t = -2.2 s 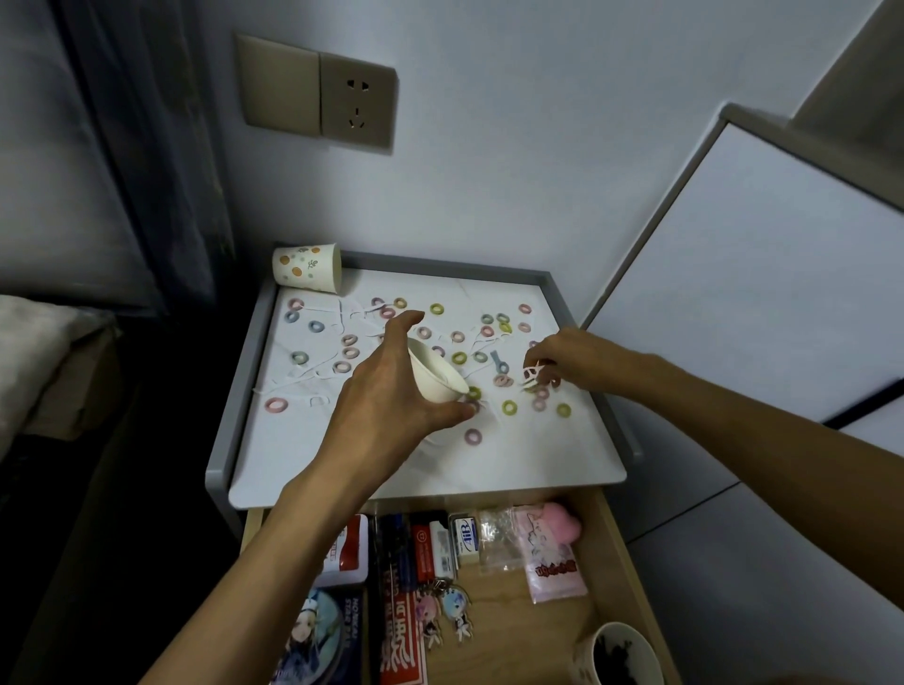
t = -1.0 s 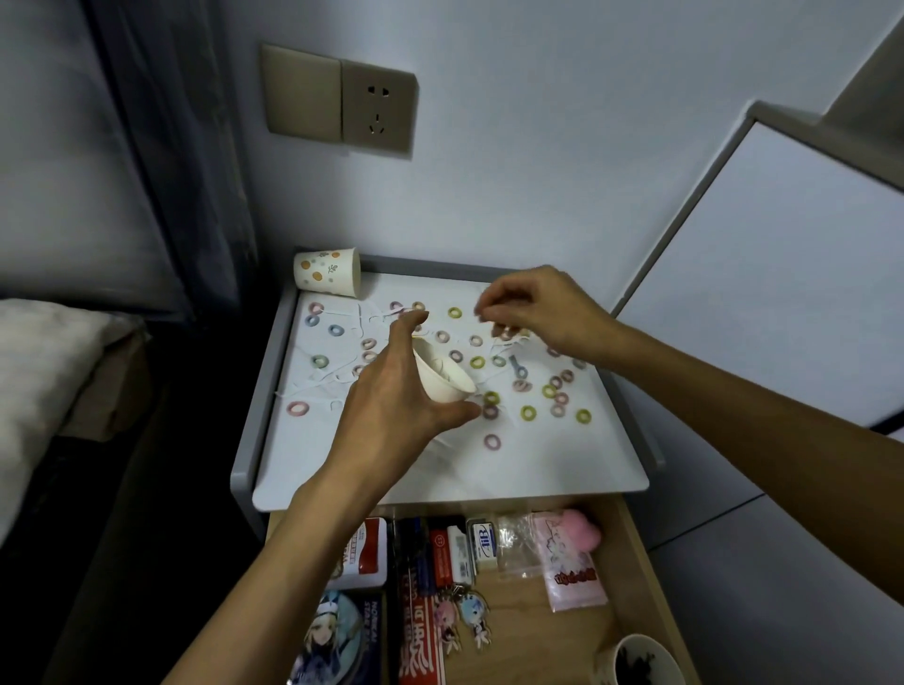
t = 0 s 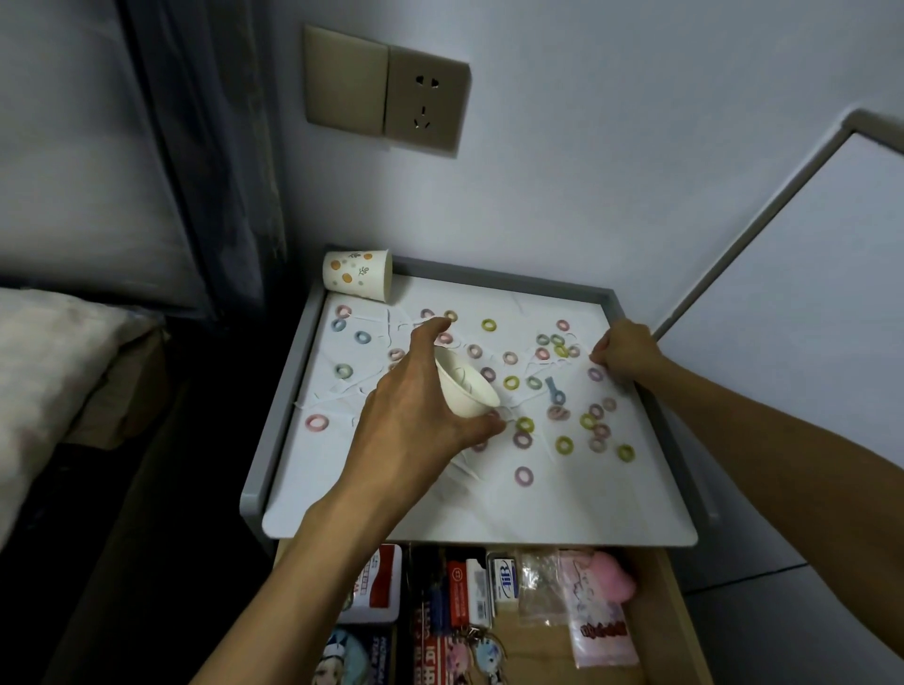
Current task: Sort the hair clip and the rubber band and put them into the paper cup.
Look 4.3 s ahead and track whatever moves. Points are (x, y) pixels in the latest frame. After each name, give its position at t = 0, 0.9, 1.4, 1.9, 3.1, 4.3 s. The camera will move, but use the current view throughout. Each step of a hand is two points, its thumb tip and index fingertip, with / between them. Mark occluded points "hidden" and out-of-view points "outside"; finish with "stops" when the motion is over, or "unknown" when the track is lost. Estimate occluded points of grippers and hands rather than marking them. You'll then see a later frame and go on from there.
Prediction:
white paper cup: (465, 384) (459, 382) (458, 380) (457, 382) (450, 377) (377, 328)
white floss pick: (542, 363) (542, 363) (537, 359) (521, 365) (548, 299) hidden
left hand: (507, 425)/(451, 315) (502, 420)/(445, 313) (501, 420)/(443, 312) (502, 420)/(443, 311) (497, 416)/(437, 307) (437, 358)/(362, 282)
right hand: (592, 359)/(602, 356) (539, 373)/(541, 365) (550, 357)/(554, 356) (530, 373)/(528, 364) (522, 328)/(513, 316) (512, 347)/(505, 341)

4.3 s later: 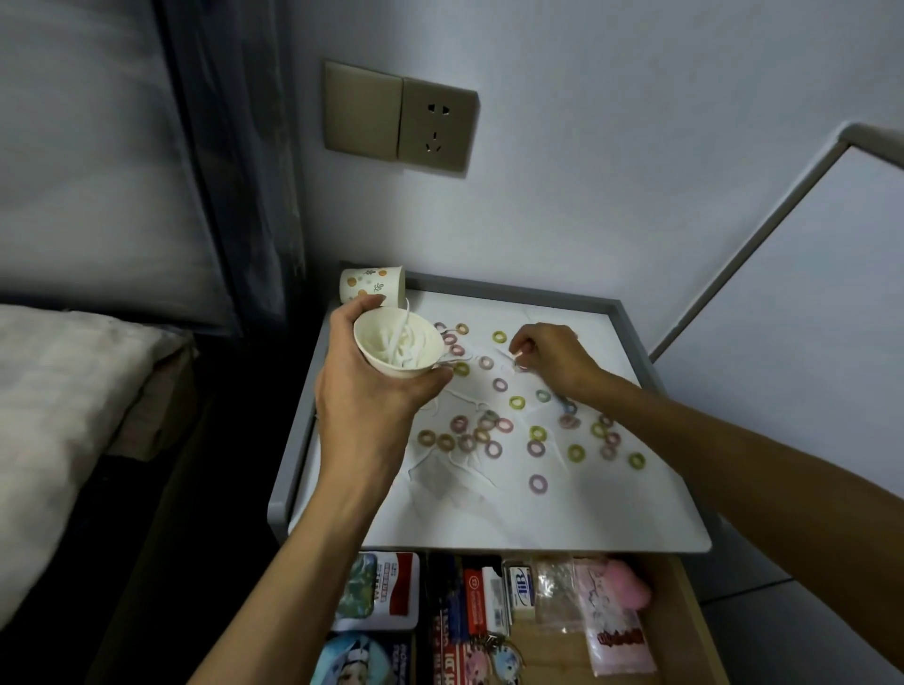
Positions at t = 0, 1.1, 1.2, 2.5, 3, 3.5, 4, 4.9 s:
white paper cup: (398, 343) (436, 360) (437, 362) (444, 373) (445, 372) (442, 370) (431, 366) (401, 357)
white floss pick: (508, 356) (534, 402) (534, 402) (528, 366) hidden hidden hidden hidden
white floss pick: hidden hidden hidden hidden (566, 437) (532, 438) (530, 446) hidden
left hand: (455, 371)/(383, 300) (486, 398)/(424, 319) (485, 401)/(425, 321) (484, 419)/(432, 325) (486, 415)/(430, 323) (484, 411)/(426, 321) (475, 403)/(415, 317) (447, 395)/(386, 314)
right hand: (522, 358)/(516, 352) (544, 411)/(542, 401) (542, 407)/(542, 397) (525, 371)/(530, 377) (582, 429)/(590, 441) (543, 437)/(537, 434) (543, 441)/(543, 436) (487, 444)/(484, 438)

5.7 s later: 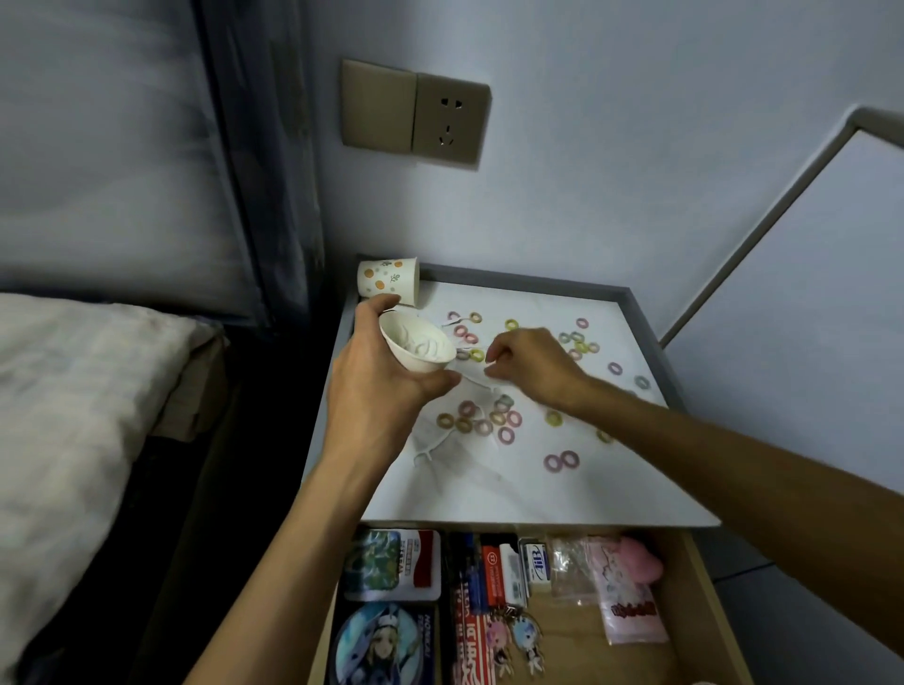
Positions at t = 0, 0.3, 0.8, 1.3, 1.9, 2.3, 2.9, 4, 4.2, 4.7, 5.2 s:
white paper cup: (417, 342) (417, 339) (424, 339) (421, 339) (404, 334) (393, 332) (395, 331) (377, 330) (384, 333) (400, 336) (387, 327)
white floss pick: (480, 383) (471, 381) (481, 420) (478, 424) (506, 401) (497, 381) (478, 380) hidden hidden hidden hidden
white floss pick: (432, 448) (432, 448) (432, 448) (432, 448) (432, 448) (432, 448) (432, 448) (440, 417) (452, 312) (429, 276) hidden
left hand: (460, 375)/(401, 296) (460, 372)/(398, 295) (469, 370)/(403, 294) (466, 369)/(400, 293) (451, 363)/(382, 290) (439, 357)/(370, 286) (441, 359)/(371, 285) (426, 360)/(356, 288) (432, 366)/(363, 288) (444, 370)/(381, 290) (432, 357)/(370, 281)
right hand: (489, 371)/(489, 361) (490, 379)/(491, 373) (484, 424)/(489, 418) (497, 420)/(502, 424) (516, 400)/(513, 382) (507, 385)/(507, 397) (489, 388)/(479, 379) (451, 410)/(446, 408) (466, 313)/(458, 306) (448, 285)/(442, 281) (466, 354)/(464, 341)

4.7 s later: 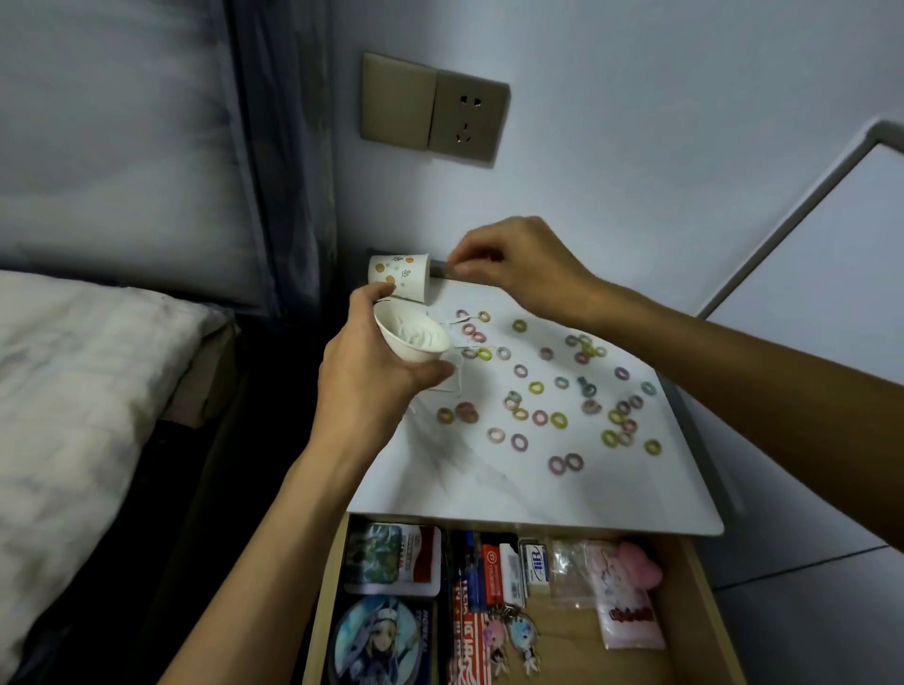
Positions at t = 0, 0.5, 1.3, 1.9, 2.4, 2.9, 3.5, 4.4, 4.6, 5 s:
white paper cup: (412, 331) (400, 322) (395, 322) (391, 321) (393, 321) (391, 321) (394, 324) (374, 309) (361, 307) (366, 312)
white floss pick: (468, 347) (459, 351) (497, 354) (469, 356) (460, 353) (472, 351) (453, 272) hidden hidden hidden
left hand: (455, 367)/(396, 284) (444, 353)/(384, 275) (442, 353)/(383, 274) (439, 352)/(380, 276) (439, 352)/(379, 277) (439, 352)/(378, 275) (440, 354)/(379, 275) (420, 341)/(355, 266) stops
right hand: (461, 282)/(455, 278) (473, 353)/(471, 340) (494, 341)/(501, 340) (470, 348)/(472, 341) (472, 350)/(476, 343) (481, 342)/(486, 334) (468, 277)/(463, 277) (465, 325)/(457, 314) (457, 324)/(458, 319) (478, 329)/(476, 324)

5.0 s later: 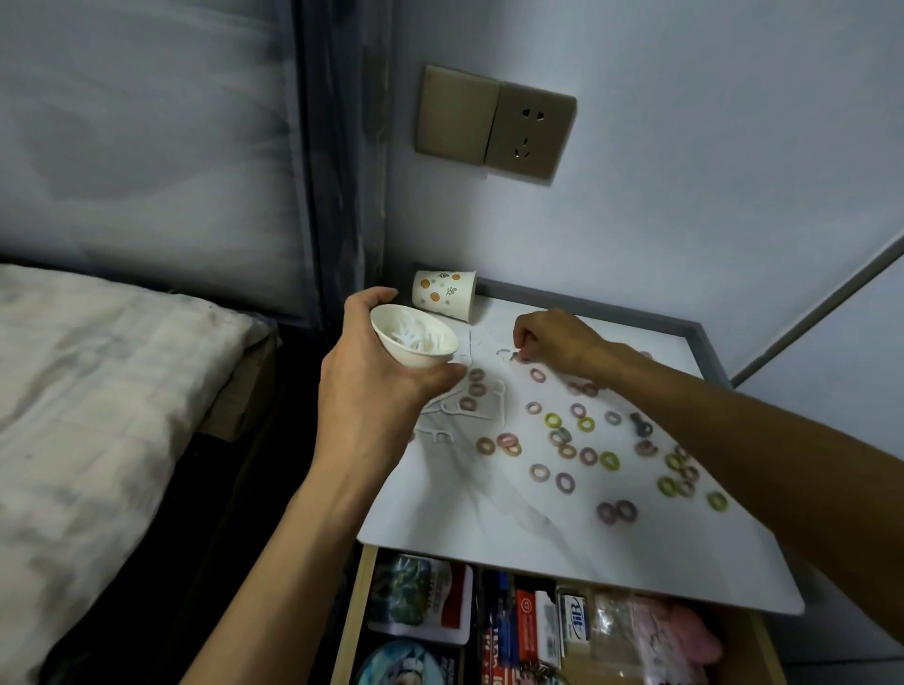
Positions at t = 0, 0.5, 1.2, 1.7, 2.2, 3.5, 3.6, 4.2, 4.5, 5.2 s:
white paper cup: (414, 336) (398, 331) (380, 328) (388, 340) (414, 347) (405, 328) (406, 329) (383, 327) stops
white floss pick: (507, 353) (486, 340) (464, 334) (481, 314) (418, 336) hidden hidden hidden hidden hidden
white floss pick: (501, 404) (501, 404) (501, 404) (501, 404) (501, 404) (508, 418) (507, 420) (489, 389) hidden hidden
left hand: (465, 370)/(398, 287) (451, 361)/(383, 285) (437, 356)/(362, 279) (438, 373)/(370, 290) (457, 381)/(400, 295) (456, 359)/(385, 279) (458, 359)/(387, 279) (438, 355)/(361, 278) stops
right hand: (524, 353)/(522, 349) (507, 341)/(508, 331) (462, 342)/(483, 335) (492, 320)/(488, 319) (411, 314)/(393, 300) (492, 395)/(515, 389) (493, 397)/(515, 388) (505, 396)/(500, 386) (476, 417)/(469, 411) (467, 419)/(466, 395)

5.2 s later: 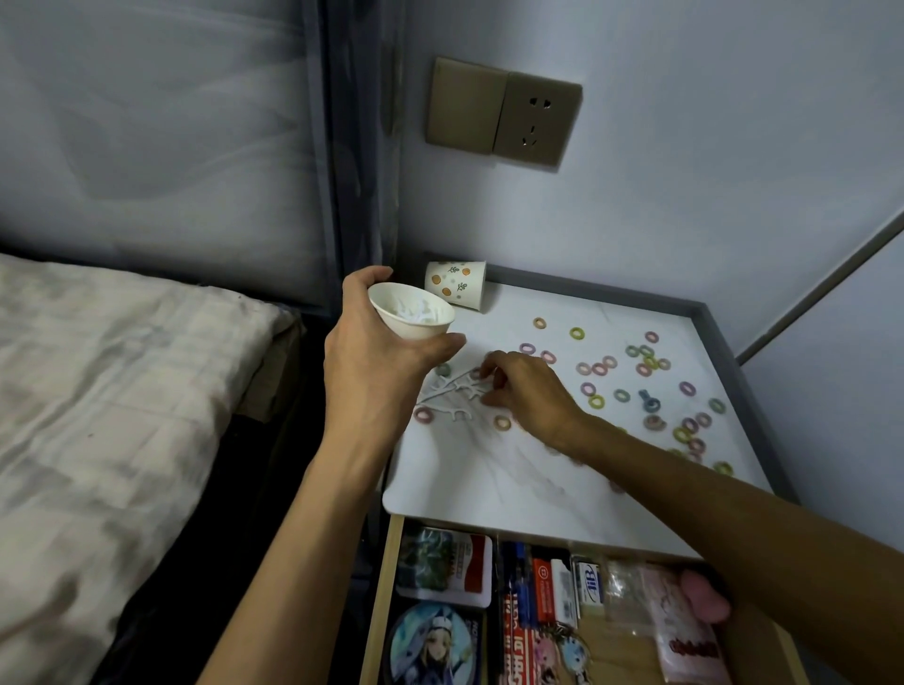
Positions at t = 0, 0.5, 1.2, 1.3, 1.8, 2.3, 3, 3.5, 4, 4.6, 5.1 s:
white paper cup: (411, 309) (413, 310) (413, 315) (412, 313) (428, 327) (399, 315) (389, 312) (380, 308) (386, 307) (388, 309) (404, 323)
white floss pick: (473, 391) (468, 388) (486, 387) (489, 385) (451, 294) hidden hidden hidden hidden hidden hidden
white floss pick: (449, 384) (449, 384) (449, 384) (449, 384) (449, 384) (449, 384) (455, 371) (441, 380) (423, 391) (437, 401) (439, 253)
white floss pick: (448, 411) (448, 411) (448, 411) (448, 411) (448, 411) (448, 411) (448, 411) (448, 411) (448, 411) (436, 406) (431, 262)
left hand: (463, 335)/(389, 264) (465, 334)/(393, 265) (467, 339)/(394, 269) (467, 338)/(393, 269) (474, 357)/(415, 281) (449, 344)/(380, 269) (436, 339)/(365, 267) (431, 334)/(354, 263) (436, 333)/(360, 263) (440, 334)/(364, 264) (451, 353)/(386, 277)
right hand: (483, 399)/(481, 377) (479, 390)/(480, 372) (522, 395)/(515, 370) (527, 393)/(517, 370) (464, 287)/(457, 297) (454, 374)/(451, 360) (470, 374)/(472, 358) (466, 370)/(463, 371) (433, 389)/(440, 389) (464, 393)/(462, 394) (464, 258)/(453, 244)

